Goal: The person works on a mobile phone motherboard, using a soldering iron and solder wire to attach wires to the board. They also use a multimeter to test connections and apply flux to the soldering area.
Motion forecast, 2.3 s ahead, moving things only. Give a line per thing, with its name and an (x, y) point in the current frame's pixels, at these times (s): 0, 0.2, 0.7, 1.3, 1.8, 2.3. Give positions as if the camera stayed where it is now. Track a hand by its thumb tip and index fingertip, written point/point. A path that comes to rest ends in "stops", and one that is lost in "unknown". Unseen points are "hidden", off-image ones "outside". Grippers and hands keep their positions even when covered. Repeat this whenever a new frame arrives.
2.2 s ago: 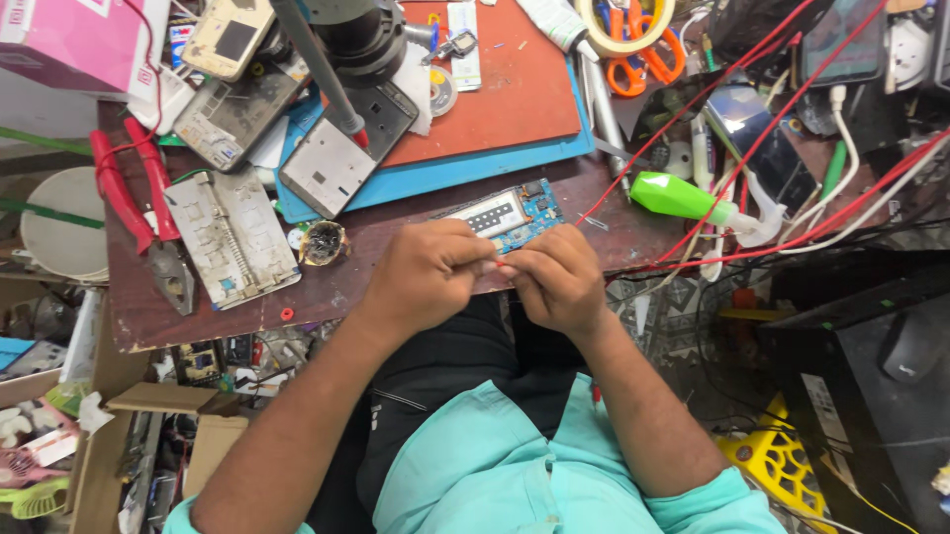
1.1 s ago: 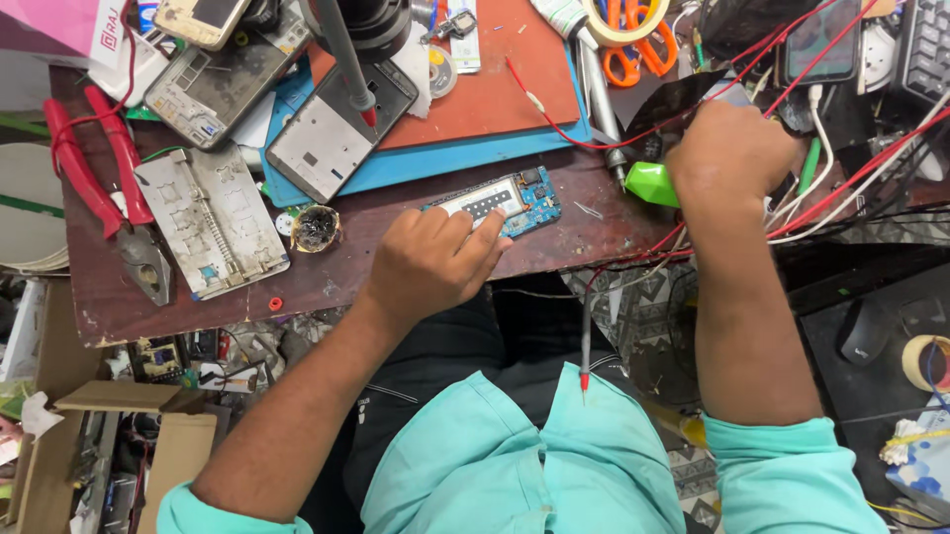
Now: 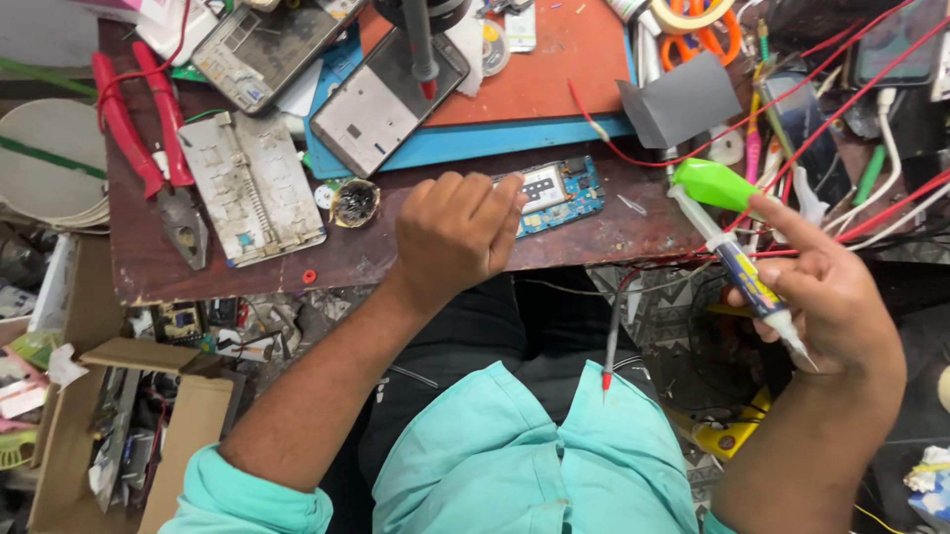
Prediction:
flux syringe: (742, 273) (688, 300) (740, 195) (674, 194) (665, 239) (649, 234)
left hand: (521, 201)/(515, 182) (480, 174)/(485, 173) (531, 234)/(523, 215) (500, 256)/(516, 215) (477, 223)/(513, 214) (494, 219)/(520, 210)
right hand: (767, 278)/(752, 205) (717, 320)/(661, 252) (870, 182)/(740, 218) (795, 213)/(703, 221) (805, 264)/(696, 232) (781, 252)/(672, 243)

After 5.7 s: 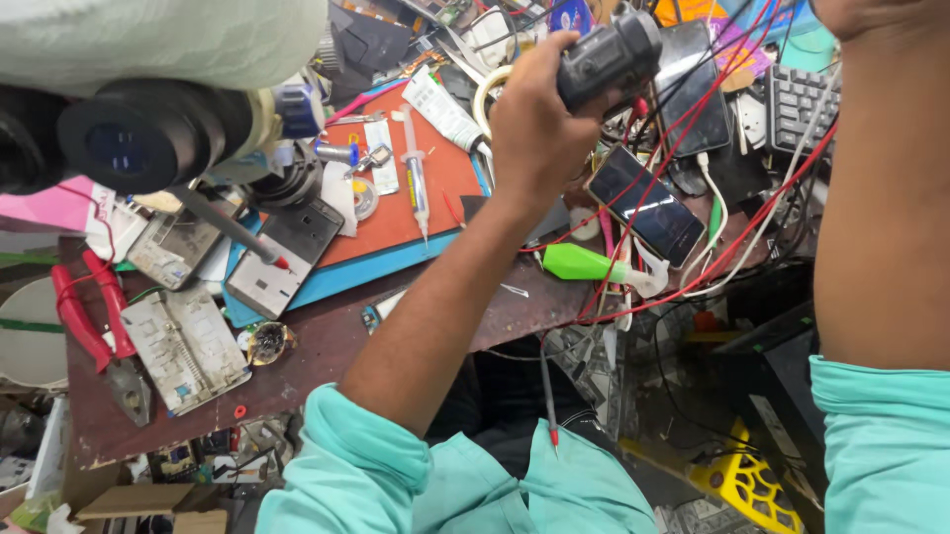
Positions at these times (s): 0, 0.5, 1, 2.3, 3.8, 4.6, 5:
soldering iron: hidden hidden hidden (608, 250) (505, 307) (528, 327) (513, 375)
blue solder wire spool: (341, 153) (341, 153) (341, 153) hidden (387, 357) (368, 338) (385, 351)
black hot air gun handle: (609, 59) (633, 80) (644, 56) (599, 91) hidden hidden hidden
left hand: (611, 102)/(577, 45) (612, 120)/(577, 58) (640, 89)/(616, 27) (375, 136)/(373, 129) (443, 346)/(422, 334) (417, 342)/(400, 326) (411, 360)/(401, 335)

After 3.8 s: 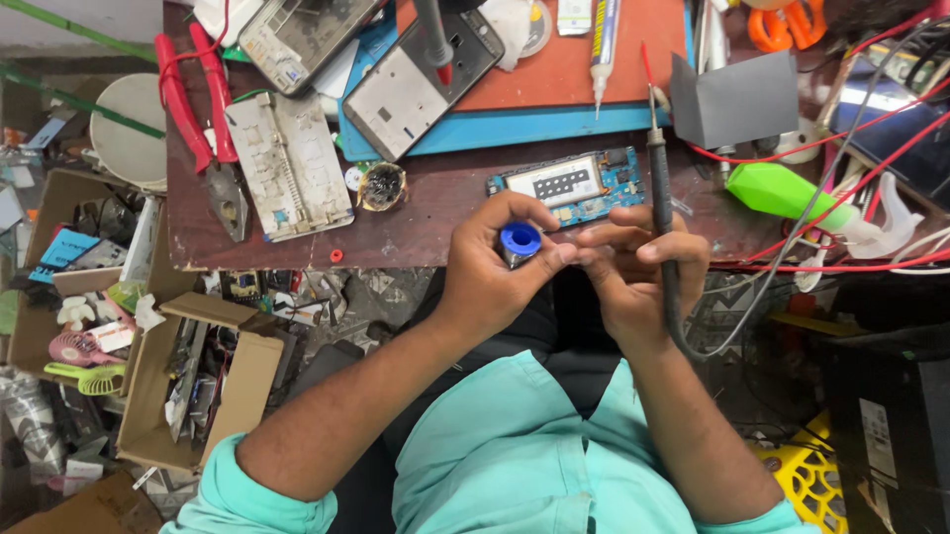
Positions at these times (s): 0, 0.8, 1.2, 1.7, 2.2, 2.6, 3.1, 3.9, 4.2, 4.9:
soldering iron: (663, 223) (677, 256) (638, 305) (626, 300) (628, 299) (629, 299) (628, 300) (624, 302) (625, 301) (652, 299)
blue solder wire spool: (520, 242) (513, 216) (521, 239) (516, 233) (520, 233) (523, 234) (523, 236) (501, 217) (501, 217) (493, 220)
left hand: (570, 248)/(549, 228) (542, 235)/(537, 210) (525, 254)/(533, 221) (522, 247)/(525, 212) (526, 248)/(528, 211) (526, 250)/(532, 212) (522, 247)/(532, 213) (500, 235)/(504, 201) (500, 233)/(504, 201) (508, 223)/(502, 201)
right hand: (581, 253)/(648, 247) (653, 246)/(678, 240) (615, 278)/(643, 282) (597, 276)/(628, 285) (599, 275)/(630, 279) (602, 275)/(633, 279) (601, 276)/(631, 278) (595, 278)/(626, 284) (595, 277)/(627, 282) (628, 272)/(656, 274)

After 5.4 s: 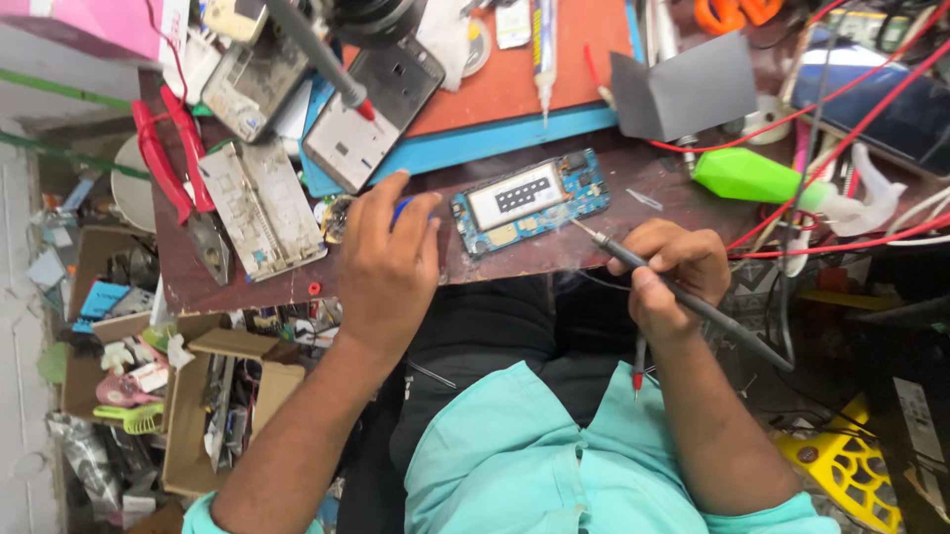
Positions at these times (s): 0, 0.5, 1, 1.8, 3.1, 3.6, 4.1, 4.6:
flux syringe: (545, 52) (545, 52) (545, 52) (545, 52) (545, 52) (545, 52) (547, 79) (548, 99)
soldering iron: (675, 292) (712, 240) (710, 241) (761, 279) (714, 283) (775, 275) (657, 170) (648, 210)
red wire lead with taped end: (606, 95) (660, 141) (652, 138) (558, 150) (517, 181) (572, 148) (573, 151) (591, 167)
folded black and gray card: (684, 89) (684, 87) (681, 81) (706, 75) stops
left hand: (435, 225)/(431, 193) (602, 67)/(580, 93) (589, 66)/(578, 65) (537, 168)/(544, 151) (500, 218)/(514, 204) (525, 172)/(514, 170) unknown
right hand: (643, 266)/(665, 255) (703, 236)/(726, 226) (704, 241)/(727, 228) (763, 301)/(779, 284) (708, 292)/(735, 278) (767, 286)/(788, 280) (584, 164)/(627, 162) (594, 183)/(629, 206)

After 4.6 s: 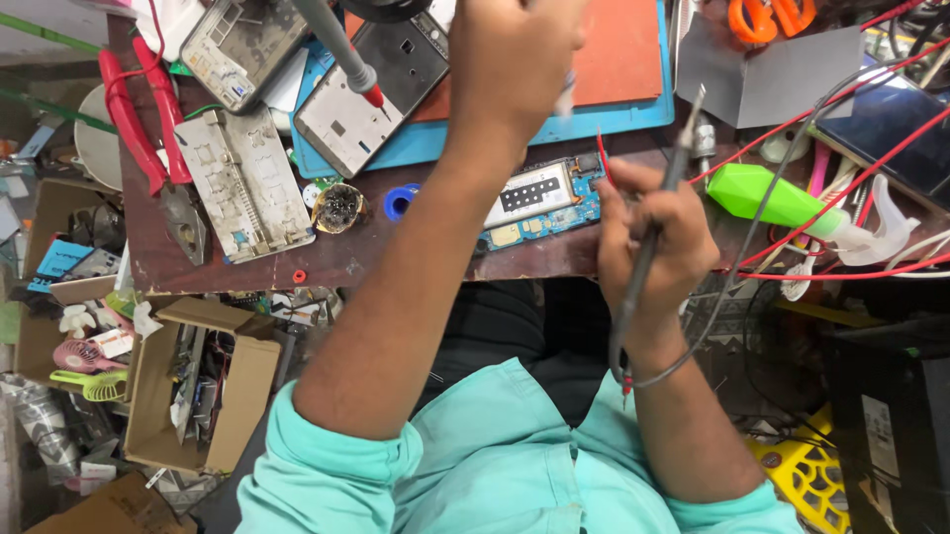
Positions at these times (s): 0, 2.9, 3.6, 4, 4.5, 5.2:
flux syringe: (566, 92) (608, 84) (590, 75) (590, 75) (590, 75) hidden
soldering iron: (658, 220) (665, 261) (725, 284) (711, 274) (639, 282) (605, 310)
red wire lead with taped end: (606, 171) (609, 227) (594, 164) (517, 166) (491, 180) (493, 185)
left hand: outside/(564, 24) (596, 33)/(568, 67) (566, 198)/(560, 191) (504, 221)/(500, 220) (498, 235)/(500, 216) (502, 229)/(500, 220)
right hand: (603, 185)/(639, 214) (602, 229)/(646, 261) (654, 262)/(718, 267) (679, 277)/(706, 269) (622, 259)/(642, 242) (570, 271)/(579, 266)

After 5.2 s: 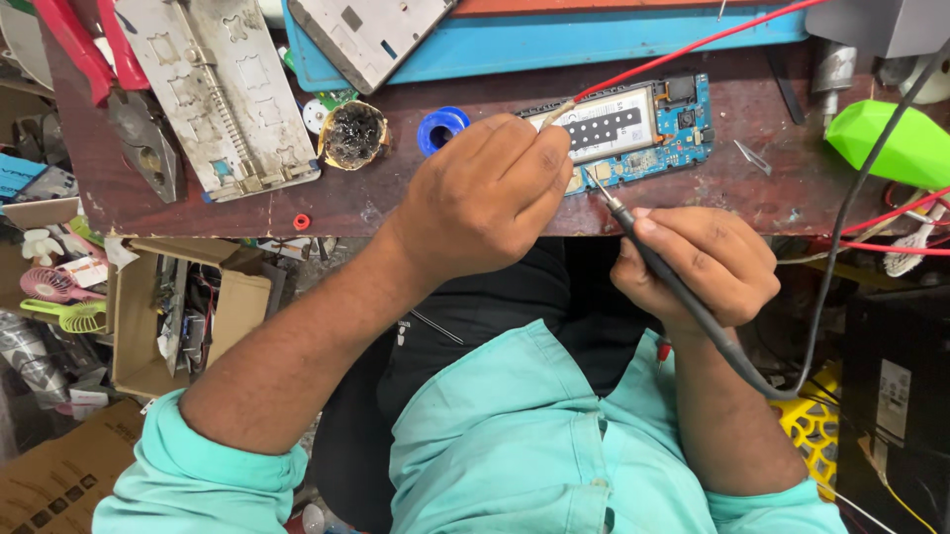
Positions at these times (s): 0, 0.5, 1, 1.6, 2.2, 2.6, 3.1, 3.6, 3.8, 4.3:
red wire lead with taped end: (560, 111) (557, 112) (559, 111) (560, 112) (567, 112) (579, 100) stops

